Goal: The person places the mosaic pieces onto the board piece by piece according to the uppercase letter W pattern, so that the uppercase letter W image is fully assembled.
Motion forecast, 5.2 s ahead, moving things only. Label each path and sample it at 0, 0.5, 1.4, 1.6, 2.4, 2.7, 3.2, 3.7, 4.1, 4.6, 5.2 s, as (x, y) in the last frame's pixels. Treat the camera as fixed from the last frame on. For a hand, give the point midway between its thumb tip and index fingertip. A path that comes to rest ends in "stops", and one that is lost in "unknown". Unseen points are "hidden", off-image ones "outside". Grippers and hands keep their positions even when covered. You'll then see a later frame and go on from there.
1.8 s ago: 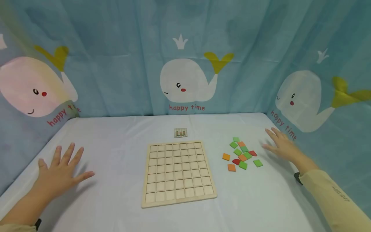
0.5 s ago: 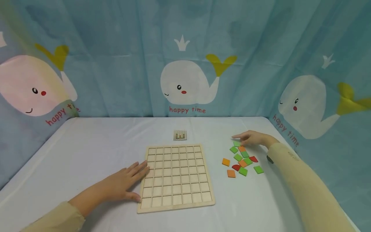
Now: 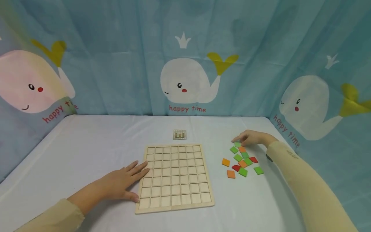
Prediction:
light green square tile: (237, 144) (237, 144) (237, 144) (238, 144) (239, 140) (235, 140) (228, 142) (220, 145) (214, 149) (206, 156) (197, 159)
right hand: (234, 144) (235, 145) (235, 146) (236, 146) (238, 141) (234, 142) (226, 143) (218, 147) (212, 150) (204, 158) (195, 161)

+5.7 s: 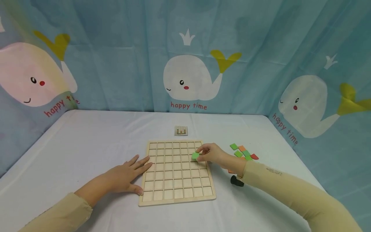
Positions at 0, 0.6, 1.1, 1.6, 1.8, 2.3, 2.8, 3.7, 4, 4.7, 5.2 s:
orange square tile: (226, 158) (226, 158) (226, 158) (226, 158) (226, 158) (226, 158) (226, 158) (226, 158) (226, 158) (222, 152) (214, 156)
right hand: (193, 157) (190, 159) (190, 159) (197, 153) (203, 151) (217, 151) (223, 157) (224, 160) (224, 160) (221, 154) (213, 159)

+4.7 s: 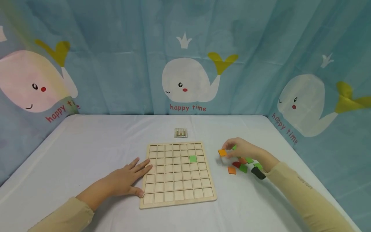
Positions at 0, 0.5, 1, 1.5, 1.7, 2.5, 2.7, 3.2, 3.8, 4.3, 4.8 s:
orange square tile: (222, 153) (214, 157) (209, 161) (203, 164) (202, 164) (196, 165) stops
right hand: (221, 155) (213, 160) (207, 164) (202, 167) (199, 167) (194, 169) (193, 170) (192, 169) (192, 169) (203, 159) (220, 149)

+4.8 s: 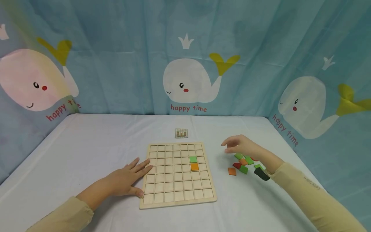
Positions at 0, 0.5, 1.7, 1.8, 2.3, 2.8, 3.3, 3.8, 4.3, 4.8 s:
green square tile: (234, 148) (234, 148) (234, 148) (234, 148) (235, 148) (235, 146) (234, 145) (229, 144) (224, 148) (218, 152)
right hand: (220, 150) (230, 147) (232, 150) (233, 150) (233, 150) (233, 148) (232, 147) (228, 147) (222, 151) (216, 155)

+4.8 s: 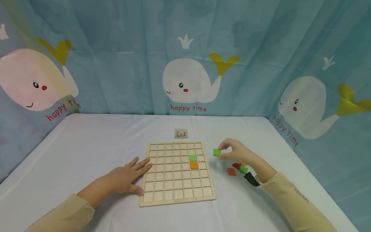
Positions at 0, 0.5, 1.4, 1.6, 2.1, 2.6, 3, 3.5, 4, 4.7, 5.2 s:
green square tile: (217, 152) (212, 156) (203, 164) (201, 168) (197, 173) stops
right hand: (216, 155) (210, 159) (201, 167) (199, 171) (195, 176) (193, 176) (194, 174) (204, 163) (220, 153) (231, 164) (232, 168)

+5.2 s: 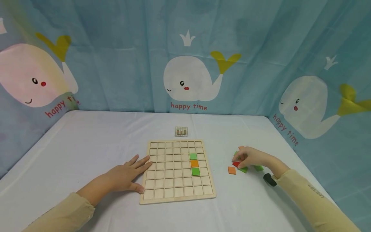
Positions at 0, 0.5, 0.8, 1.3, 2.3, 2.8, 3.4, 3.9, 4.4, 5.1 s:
red quarter-circle tile: (236, 164) (236, 164) (237, 163) (233, 158) (218, 166) (213, 169) (204, 176) (199, 179) (197, 180) (196, 181)
right hand: (232, 166) (233, 167) (235, 166) (228, 160) (214, 166) (210, 170) (201, 178) (196, 181) stops

